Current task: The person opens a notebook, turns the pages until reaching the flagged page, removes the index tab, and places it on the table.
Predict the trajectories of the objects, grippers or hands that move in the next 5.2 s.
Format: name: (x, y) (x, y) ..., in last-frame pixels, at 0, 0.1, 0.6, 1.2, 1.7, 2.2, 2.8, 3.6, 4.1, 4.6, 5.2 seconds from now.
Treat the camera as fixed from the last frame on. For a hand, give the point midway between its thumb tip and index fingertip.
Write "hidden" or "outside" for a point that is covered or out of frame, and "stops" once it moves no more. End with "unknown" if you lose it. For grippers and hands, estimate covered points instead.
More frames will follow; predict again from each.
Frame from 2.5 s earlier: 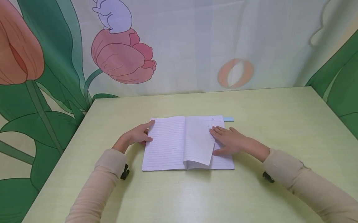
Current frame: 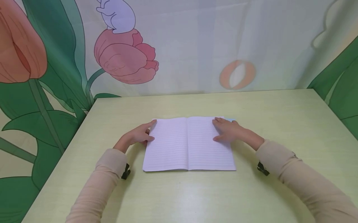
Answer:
left hand: (157, 128) (157, 128) (157, 128) (157, 128) (158, 129) (157, 129) (157, 129) (158, 126) (154, 121) (158, 138) (158, 140)
right hand: (211, 127) (213, 126) (214, 126) (214, 126) (211, 126) (206, 133) (208, 129) (190, 132) (180, 148) (180, 151) (199, 131)

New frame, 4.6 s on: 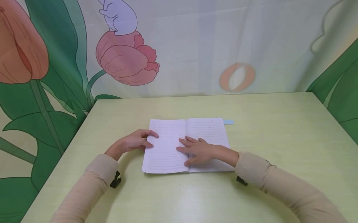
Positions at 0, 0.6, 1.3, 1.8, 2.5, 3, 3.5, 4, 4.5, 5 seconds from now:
left hand: (158, 140) (158, 142) (157, 142) (157, 142) (158, 140) (159, 133) (157, 126) (156, 126) (156, 130) (156, 130)
right hand: (180, 153) (199, 132) (213, 120) (213, 121) (212, 123) (200, 128) (188, 129) (178, 131) (182, 132) (196, 128)

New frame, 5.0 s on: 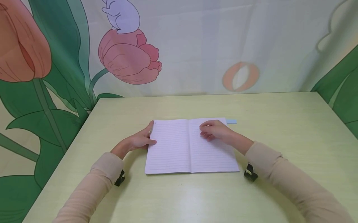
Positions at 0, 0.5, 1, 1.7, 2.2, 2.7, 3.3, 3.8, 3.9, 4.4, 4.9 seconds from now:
right hand: (198, 128) (211, 125) (217, 124) (218, 122) (221, 122) (220, 125) (216, 131) (205, 132) (203, 133) (190, 133) (178, 135)

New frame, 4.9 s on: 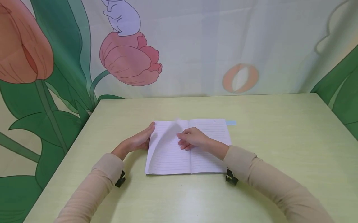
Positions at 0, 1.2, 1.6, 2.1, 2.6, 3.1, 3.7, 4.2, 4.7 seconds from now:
left hand: (157, 123) (159, 130) (159, 130) (159, 131) (159, 131) (159, 131) (161, 129) (158, 125) (160, 131)
right hand: (178, 136) (201, 127) (213, 126) (215, 127) (214, 134) (205, 143) (191, 150) (186, 154) (196, 140)

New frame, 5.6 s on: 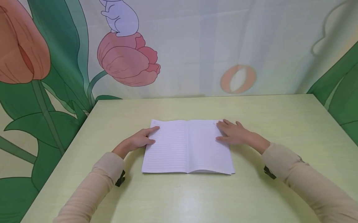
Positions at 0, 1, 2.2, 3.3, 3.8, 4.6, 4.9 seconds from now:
right hand: (214, 129) (210, 143) (182, 162) (215, 124) (217, 128) (212, 141) (202, 145)

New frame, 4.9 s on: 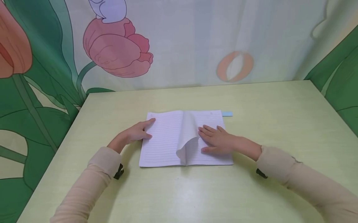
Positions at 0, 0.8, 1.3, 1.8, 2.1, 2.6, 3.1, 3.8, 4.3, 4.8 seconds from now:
left hand: (155, 126) (155, 118) (153, 122) unknown
right hand: (199, 138) (178, 149) (187, 140) (208, 122) (213, 118) (213, 121) (209, 130) (190, 141) (176, 148) (180, 145)

